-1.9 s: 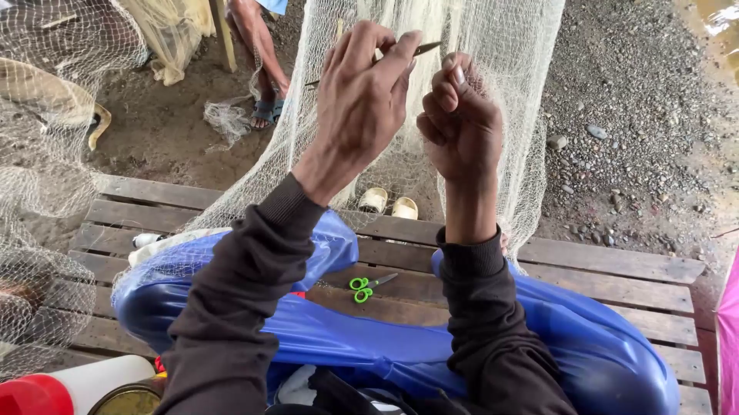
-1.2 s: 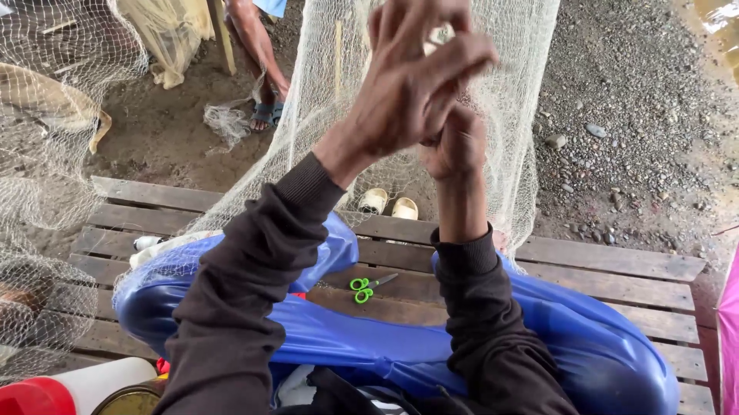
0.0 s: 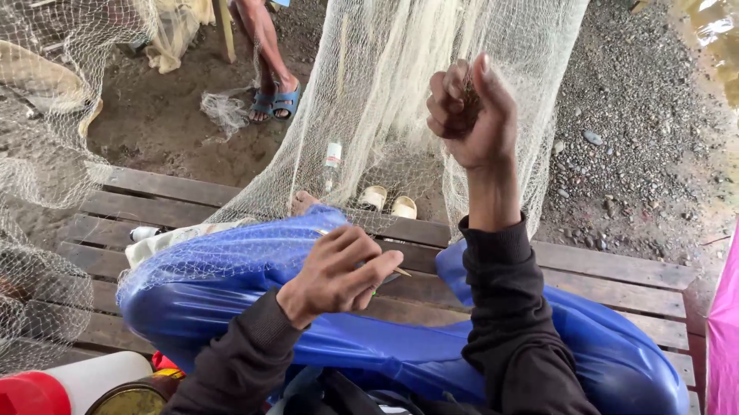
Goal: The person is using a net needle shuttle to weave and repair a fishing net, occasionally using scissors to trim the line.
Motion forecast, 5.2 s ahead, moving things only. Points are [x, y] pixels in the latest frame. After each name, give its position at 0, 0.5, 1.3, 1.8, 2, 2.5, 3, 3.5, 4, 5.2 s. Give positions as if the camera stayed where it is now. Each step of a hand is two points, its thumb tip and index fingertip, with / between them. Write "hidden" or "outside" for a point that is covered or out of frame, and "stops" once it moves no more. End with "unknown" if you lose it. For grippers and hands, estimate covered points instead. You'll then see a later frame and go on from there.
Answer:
slim brown netting needle shuttle: [367, 254] [371, 256] [366, 163] [418, 55] [443, 51] [445, 52] [480, 49] [512, 259] [415, 66] [510, 247]
white mesh fishing net: [425, 110] [424, 112] [447, 117] [450, 119] [452, 118] [453, 120] [449, 135] [451, 120] [459, 128] [452, 116]
left hand: [377, 269]/[399, 258] [384, 266]/[404, 261] [373, 169]/[383, 164] [450, 60]/[443, 63] [472, 54]/[468, 58] [473, 55]/[471, 59] [517, 61]/[525, 41] [511, 247]/[538, 270] [468, 70]/[462, 60] [525, 226]/[559, 251]
right hand: [479, 67]/[461, 99] [475, 72]/[463, 92] [506, 69]/[506, 80] [507, 66]/[499, 71] [509, 62]/[494, 64] [510, 63]/[492, 67] [494, 69]/[480, 55] [507, 66]/[501, 77] [516, 62]/[501, 76] [508, 69]/[507, 74]

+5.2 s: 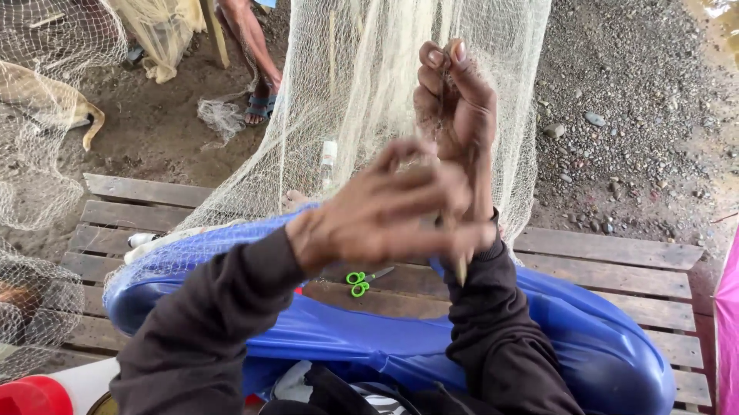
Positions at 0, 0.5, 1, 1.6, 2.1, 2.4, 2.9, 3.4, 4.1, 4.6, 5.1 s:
slim brown netting needle shuttle: [453, 231] [329, 198] [324, 221] [314, 107] [352, 45] [374, 51] [392, 47] [432, 49] [370, 29] [382, 61] [392, 89]
white mesh fishing net: [402, 104] [394, 104] [379, 107] [396, 109] [404, 113] [405, 126] [406, 123] [413, 139] [412, 123] [419, 136] [414, 133]
left hand: [470, 209]/[495, 231] [353, 195]/[364, 174] [361, 213]/[367, 191] [335, 109]/[349, 80] [393, 44]/[401, 39] [406, 45]/[413, 49] [408, 47]/[414, 49] [472, 69]/[474, 62] [436, 50]/[423, 42] [444, 44]/[430, 53] [436, 79]/[400, 90]
right hand: [450, 51]/[451, 56] [429, 68]/[431, 72] [415, 84]/[413, 86] [455, 70]/[459, 65] [455, 55]/[450, 66] [454, 54]/[442, 60] [453, 57]/[447, 63] [437, 80]/[446, 75] [452, 50]/[450, 71] [454, 47]/[446, 81] [444, 51]/[437, 78]

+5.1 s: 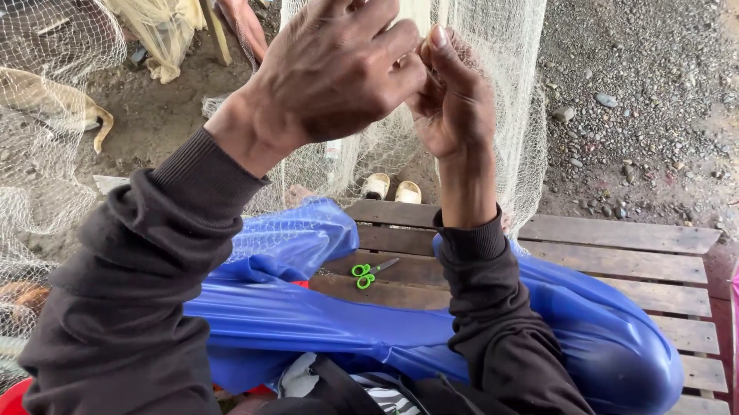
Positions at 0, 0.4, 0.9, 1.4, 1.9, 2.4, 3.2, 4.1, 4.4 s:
slim brown netting needle shuttle: [374, 76] [384, 97] [329, 178] [344, 223] [343, 218] [337, 212] [366, 28] [355, 64] [350, 79]
white mesh fishing net: [402, 121] [402, 103] [393, 96] [378, 106] [374, 107] [371, 105] [381, 96] [390, 98] [393, 96]
left hand: [420, 64]/[384, 77] [433, 107]/[448, 114] [340, 186]/[330, 139] [379, 216]/[383, 182] [378, 213]/[384, 179] [371, 206]/[377, 173] [355, 13]/outside [462, 84]/[471, 71] [434, 177]/[447, 103]
right hand: [429, 35]/[423, 63] [437, 34]/[433, 57] [430, 40]/[418, 54] [410, 75]/[407, 81] [406, 81]/[403, 86] [403, 72]/[402, 80] [430, 31]/[421, 43] [421, 38]/[414, 24] [441, 28]/[425, 42]

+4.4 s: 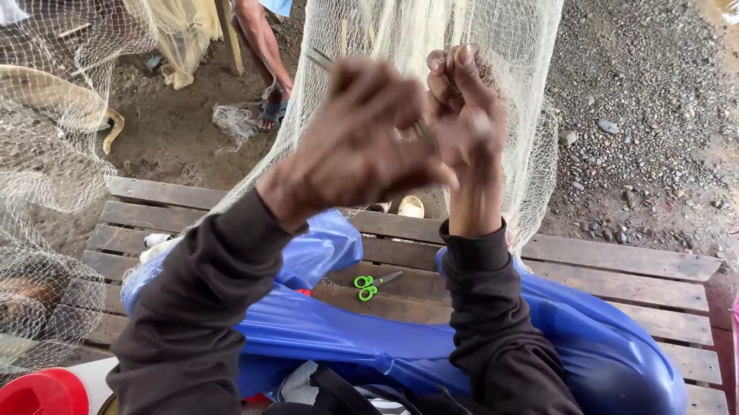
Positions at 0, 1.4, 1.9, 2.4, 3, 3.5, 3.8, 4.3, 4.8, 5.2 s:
slim brown netting needle shuttle: [381, 98] [412, 30] [343, 147] [302, 216] [325, 105] [386, 52] [402, 57] [479, 115] [401, 54] [398, 60]
white mesh fishing net: [413, 115] [410, 103] [408, 103] [395, 110] [408, 110] [414, 109] [416, 114] [418, 118] [422, 122] [424, 136]
left hand: [456, 193]/[469, 124] outside/[421, 10] [262, 31]/[303, 9] [349, 213]/[358, 202] [356, 118]/[370, 83] [410, 57]/[407, 62] [424, 57]/[427, 55] [477, 149]/[501, 144] [446, 79]/[422, 57] [454, 108]/[437, 91]
right hand: [463, 55]/[447, 67] [450, 57]/[451, 62] [444, 63]/[454, 74] [420, 86]/[421, 104] [452, 71]/[445, 80] [462, 65]/[451, 78] [457, 73]/[450, 79] [456, 73]/[449, 69] [466, 64]/[451, 84] [464, 65]/[441, 82]

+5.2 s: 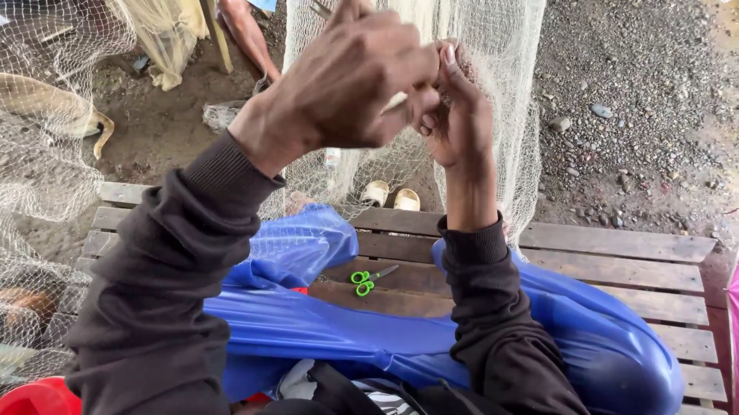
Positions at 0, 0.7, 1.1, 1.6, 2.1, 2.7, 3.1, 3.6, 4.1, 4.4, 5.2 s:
slim brown netting needle shuttle: [369, 52] [353, 40] [360, 72] [340, 74] [395, 108] [347, 109] [297, 99] [233, 85] [349, 189] [326, 125] [400, 40]
white mesh fishing net: [404, 129] [406, 120] [410, 124] [405, 119] [404, 111] [402, 111] [396, 112] [391, 111] [385, 104] [382, 106] [398, 112]
left hand: [430, 100]/[412, 83] [423, 49]/[391, 66] [410, 68]/[392, 77] [386, 58]/[389, 61] [445, 140]/[447, 121] [355, 114]/[358, 96] [301, 120]/[328, 129] [290, 106]/[317, 112] [374, 180]/[391, 159] [359, 130]/[369, 93] [415, 42]/[412, 14]
right hand: [440, 55]/[418, 73] [438, 57]/[423, 67] [445, 57]/[425, 71] [446, 58]/[426, 69] [460, 64]/[443, 63] [452, 64]/[444, 62] [447, 69]/[439, 68] [450, 59]/[439, 68] [419, 69]/[409, 53] [421, 64]/[420, 69] [434, 71]/[431, 69]

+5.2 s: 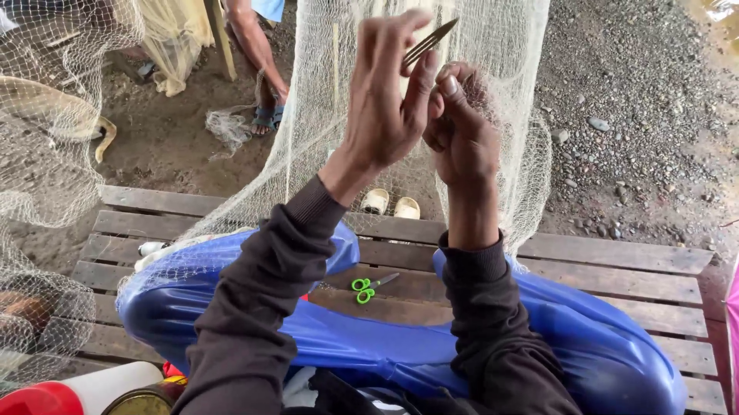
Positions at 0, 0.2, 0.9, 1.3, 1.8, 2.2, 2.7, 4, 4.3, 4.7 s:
slim brown netting needle shuttle: [416, 52] [423, 50] [330, 169] [347, 208] [352, 228] [352, 225] [327, 130] [420, 71] [362, 48] [368, 51]
white mesh fishing net: [410, 121] [411, 118] [392, 116] [376, 114] [376, 115] [379, 115] [392, 117] [407, 118] [417, 121] [426, 124]
left hand: [431, 55]/[428, 29] [470, 63]/[477, 52] [352, 184]/[341, 143] [367, 207]/[369, 181] [373, 220]/[373, 190] [376, 221]/[373, 190] [344, 135]/[348, 133] [435, 75]/[452, 74] [423, 61]/[416, 57] [428, 53]/[420, 57]
right hand: [446, 82]/[443, 81] [433, 94]/[449, 121] [428, 88]/[422, 91] [409, 82]/[399, 95] [415, 89]/[407, 96] [417, 89]/[413, 98] [445, 76]/[438, 77] [442, 79]/[453, 89] [448, 65]/[448, 82] [456, 61]/[455, 81]

